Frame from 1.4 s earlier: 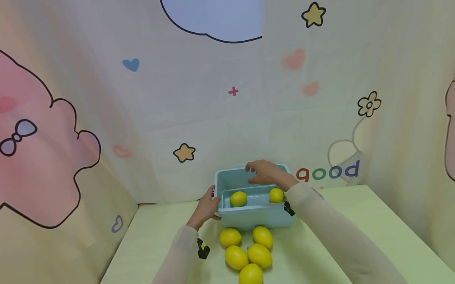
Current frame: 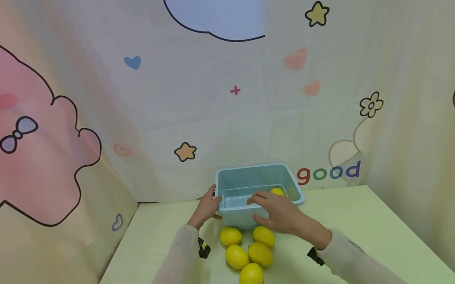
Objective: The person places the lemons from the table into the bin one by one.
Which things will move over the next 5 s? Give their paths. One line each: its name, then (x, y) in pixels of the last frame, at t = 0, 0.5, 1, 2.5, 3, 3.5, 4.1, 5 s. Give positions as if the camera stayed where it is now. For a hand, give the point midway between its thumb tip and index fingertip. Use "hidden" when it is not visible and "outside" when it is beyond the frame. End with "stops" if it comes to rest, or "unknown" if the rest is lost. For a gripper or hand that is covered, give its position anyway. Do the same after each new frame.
yellow lemon: (252, 275) (252, 275) (252, 275) (250, 277) (250, 278) (253, 275) (259, 250) (261, 196)
right hand: (251, 207) (249, 232) (244, 264) (242, 283) (244, 283) (245, 276) (252, 245) (253, 195)

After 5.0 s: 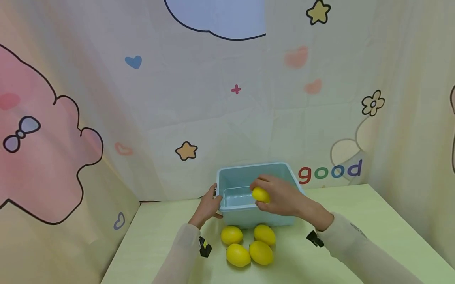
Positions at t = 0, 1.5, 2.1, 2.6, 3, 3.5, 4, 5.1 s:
yellow lemon: (262, 195) (255, 162) (256, 163) (258, 171) (257, 176) (262, 197) stops
right hand: (254, 194) (251, 164) (253, 165) (252, 173) (252, 177) (248, 178) (244, 178) (279, 171)

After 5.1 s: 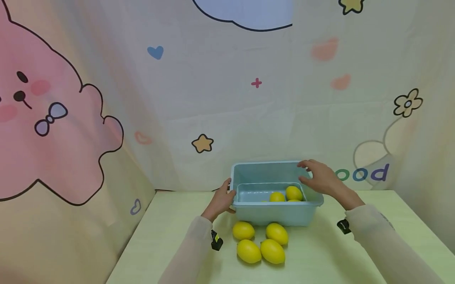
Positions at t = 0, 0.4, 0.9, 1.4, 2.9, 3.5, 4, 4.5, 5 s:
yellow lemon: (249, 252) (249, 252) (249, 252) (249, 252) (249, 252) (251, 255) (247, 267) (245, 270) (246, 259)
left hand: (236, 181) (236, 180) (236, 180) (235, 180) (255, 233) (256, 248) (256, 265) (253, 268) (252, 257)
right hand: (296, 170) (308, 172) (309, 178) stops

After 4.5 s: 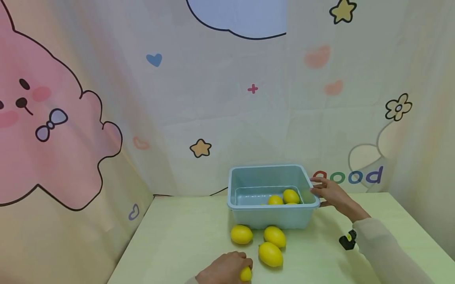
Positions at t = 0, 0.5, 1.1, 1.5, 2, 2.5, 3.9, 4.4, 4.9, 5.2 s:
yellow lemon: (244, 274) (244, 263) (239, 211) (240, 195) (239, 183) (246, 178) (247, 205) stops
left hand: (252, 271) (251, 260) (246, 211) (246, 196) (246, 186) (253, 180) (257, 182) (257, 178) (254, 178) (253, 182)

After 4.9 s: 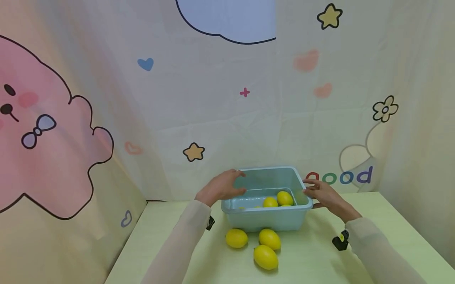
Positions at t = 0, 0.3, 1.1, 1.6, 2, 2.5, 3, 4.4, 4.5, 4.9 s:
yellow lemon: (237, 238) (237, 238) (237, 238) (237, 238) (238, 238) (239, 240) (238, 249) (236, 236) (236, 233) (231, 220)
left hand: (247, 181) (247, 185) (247, 207) (247, 226) (245, 230) (245, 236) (246, 245) (241, 235) (241, 231) (237, 220)

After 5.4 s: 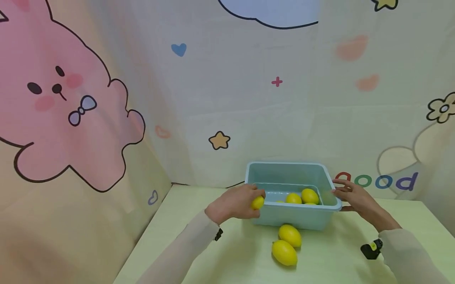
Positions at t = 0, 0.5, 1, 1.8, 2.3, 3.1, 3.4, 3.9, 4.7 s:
yellow lemon: (257, 202) (263, 197) (265, 187) (271, 174) (274, 178) (298, 196) stops
left hand: (259, 202) (265, 196) (265, 186) (270, 175) (273, 176) (275, 177) (279, 174) (278, 178) (287, 203)

